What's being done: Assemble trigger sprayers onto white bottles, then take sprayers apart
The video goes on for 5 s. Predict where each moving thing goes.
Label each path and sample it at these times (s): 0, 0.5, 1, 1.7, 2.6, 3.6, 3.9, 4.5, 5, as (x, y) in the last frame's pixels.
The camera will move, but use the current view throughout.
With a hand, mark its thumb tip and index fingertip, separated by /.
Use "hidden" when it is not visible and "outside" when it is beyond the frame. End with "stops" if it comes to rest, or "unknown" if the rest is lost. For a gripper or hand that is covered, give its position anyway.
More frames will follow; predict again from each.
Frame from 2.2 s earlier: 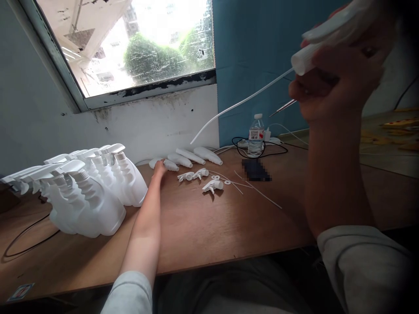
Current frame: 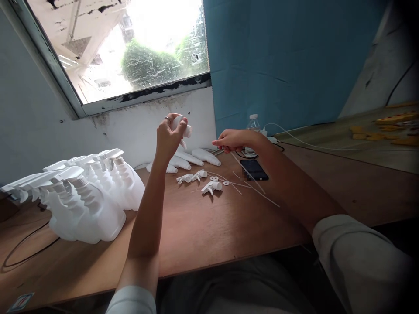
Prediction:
clear-handled screwdriver: (219, 129) (225, 127) (218, 124) (202, 133) (204, 134) (204, 128) (203, 134) (215, 152) (214, 148)
white trigger sprayer head: (182, 127) (180, 133) (182, 135) (178, 133) (173, 132) (176, 133) (182, 140) (185, 181) (188, 182)
thin white dip tube: (245, 170) (241, 177) stops
left hand: (185, 119)/(184, 123) (185, 120)/(181, 126) (188, 123)/(184, 128) (183, 119)/(178, 126) (178, 112)/(175, 125) (183, 116)/(179, 127) (190, 130)/(183, 137) (195, 185)/(191, 181) (169, 149)/(164, 143)
right hand: (206, 147)/(224, 149) (240, 78)/(225, 118) (231, 94)/(214, 122) (197, 119)/(211, 139) (209, 112)/(210, 135) (210, 104)/(208, 126) (205, 125)/(210, 131) (212, 147)/(214, 150) (212, 139)/(214, 147)

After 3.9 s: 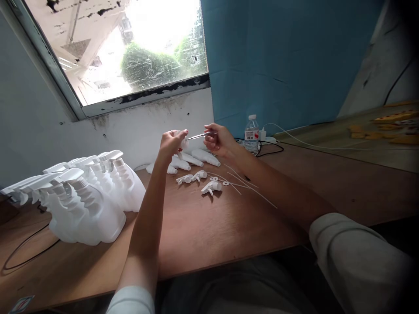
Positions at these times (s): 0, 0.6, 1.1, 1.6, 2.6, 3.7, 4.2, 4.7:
clear-handled screwdriver: (202, 135) (215, 153) (214, 149) (214, 145) (241, 107) (210, 147) (233, 125) (259, 102)
white trigger sprayer head: (181, 141) (185, 182) stops
white trigger sprayer head: (115, 155) (115, 155) (115, 155) (128, 152) (222, 90) (257, 144) (288, 104) (320, 63)
white plastic bottle: (132, 188) (132, 188) (132, 188) (136, 189) (198, 150) (194, 184) (174, 147) (168, 161)
left hand: (189, 131)/(183, 138) (195, 185)/(191, 182) (168, 150)/(164, 144) (135, 160)/(134, 147) (215, 140)/(203, 110) (205, 176)/(205, 178) (176, 144)/(169, 143) (173, 159)/(168, 152)
right hand: (204, 126)/(209, 132) (212, 148)/(214, 151) (211, 140)/(213, 147) (209, 135)/(212, 143) (209, 103)/(221, 106) (268, 134)/(244, 139) unknown

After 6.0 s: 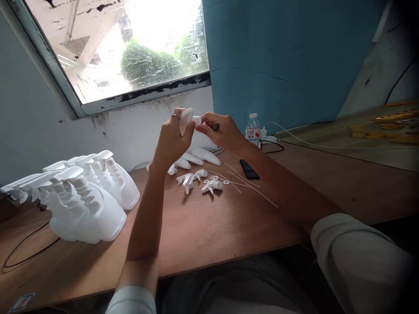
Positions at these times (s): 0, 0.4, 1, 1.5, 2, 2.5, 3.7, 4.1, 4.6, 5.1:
clear-handled screwdriver: (213, 126) (219, 127) (213, 142) (198, 160) (200, 147) (202, 130) (205, 124) (208, 125) (197, 129) (198, 132)
white trigger sprayer head: (188, 181) (188, 181) (188, 181) (188, 181) (185, 180) (177, 187) stops
white trigger sprayer head: (188, 120) (172, 114) (163, 116) (167, 116) (170, 117) (169, 121) (176, 132) (179, 129) (169, 129) (170, 132)
thin white dip tube: (204, 123) (214, 142) (230, 174) (230, 174) (230, 174) (230, 174) (230, 174) (230, 174) hidden hidden
left hand: (198, 122)/(191, 117) (191, 112)/(179, 113) (180, 110)/(172, 112) (183, 112)/(174, 117) (186, 114)/(176, 119) (178, 112)/(173, 121) (177, 117)/(175, 131) (179, 116)/(177, 127) (169, 117)/(168, 129) (170, 116)/(169, 130)
right hand: (195, 126)/(205, 131) (197, 123)/(220, 134) (200, 129)/(210, 145) (186, 160)/(195, 169) (186, 165)/(193, 172) (206, 115)/(204, 129) (211, 100)/(207, 125) (215, 102)/(211, 128) (204, 116)/(198, 134) (203, 117)/(199, 137)

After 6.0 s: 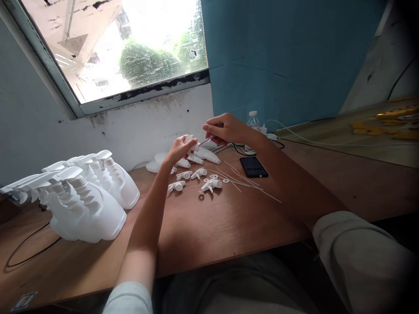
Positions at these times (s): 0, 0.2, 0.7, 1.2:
clear-handled screwdriver: (208, 140) (209, 141) (213, 141) (222, 153)
white trigger sprayer head: (189, 144) (187, 146) (190, 173) (193, 180)
left hand: (198, 140)/(194, 145) (197, 145)/(190, 149) (190, 174)/(191, 168) (135, 133)/(130, 132)
right hand: (200, 129)/(211, 140) (201, 132)/(213, 142) (204, 139)/(219, 144) (215, 151)/(223, 153)

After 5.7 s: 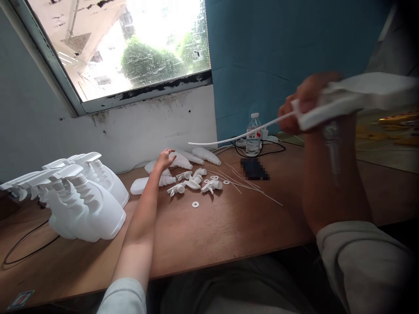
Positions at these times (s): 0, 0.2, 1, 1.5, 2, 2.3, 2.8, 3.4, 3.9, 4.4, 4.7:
clear-handled screwdriver: (333, 144) (252, 148) (221, 114) (204, 134) (201, 141) (207, 133) (206, 132) (204, 130) (205, 139) (201, 140) (203, 136)
white trigger sprayer head: (350, 98) (229, 110) (172, 130) (179, 128) (181, 130) (171, 127) (174, 132) (172, 140) (176, 139) (173, 139) (170, 142)
thin white dip tube: (241, 136) (220, 153) (200, 132) (196, 137) (211, 161) (227, 163) (234, 158) hidden hidden hidden hidden
left hand: (175, 156)/(176, 152) (176, 129)/(177, 128) (174, 115)/(175, 122) (190, 119)/(185, 122) (187, 120)/(183, 128) (178, 117)/(174, 126) (178, 120)/(175, 128) (180, 119)/(173, 131) (184, 122)/(179, 130) (180, 121)/(174, 128) (181, 123)/(174, 134)
right hand: (332, 88)/(292, 109) (233, 131)/(231, 128) (204, 113)/(211, 127) (193, 136)/(196, 141) (191, 138)/(202, 148) (188, 132)/(211, 141) (205, 142)/(218, 145) (199, 126)/(200, 130) (192, 135)/(215, 147) (198, 132)/(208, 149) (201, 123)/(208, 139)

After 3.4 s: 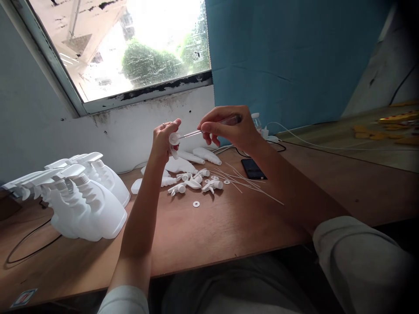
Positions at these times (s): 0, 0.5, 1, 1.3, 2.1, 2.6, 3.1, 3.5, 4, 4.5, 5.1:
clear-handled screwdriver: (204, 130) (205, 139) (202, 140) (204, 136) (213, 129) (216, 128) (213, 132) (212, 134) hidden hidden hidden
white trigger sprayer head: (174, 140) (178, 139) (175, 139) (171, 142) (184, 150) (184, 175) (180, 178) stops
white plastic bottle: (147, 184) (147, 184) (147, 184) (147, 184) (147, 184) (147, 184) (147, 184) (154, 182) (149, 181) (145, 173) (140, 172)
white plastic bottle: (180, 165) (180, 165) (180, 165) (180, 165) (180, 165) (180, 165) (180, 165) (180, 165) (180, 165) (172, 158) (161, 155)
small white ring gasket: (174, 139) (174, 138) (174, 137) (171, 141) (185, 175) (191, 191) stops
left hand: (181, 119)/(174, 131) (185, 122)/(180, 130) (180, 121)/(175, 128) (182, 123)/(175, 134) (194, 139)/(188, 146) (199, 177)/(198, 170) (187, 178)/(187, 170) (173, 180)/(175, 172) (157, 187)/(163, 172) (150, 178)/(155, 169) (148, 179)/(141, 170)
right hand: (200, 126)/(200, 130) (193, 135)/(215, 147) (199, 132)/(209, 148) (202, 123)/(209, 139) (206, 116)/(217, 125) (208, 112)/(219, 125) (201, 120)/(217, 127) (203, 126)/(213, 134) (192, 161)/(196, 163) (182, 166)/(188, 164) (169, 159)/(172, 157)

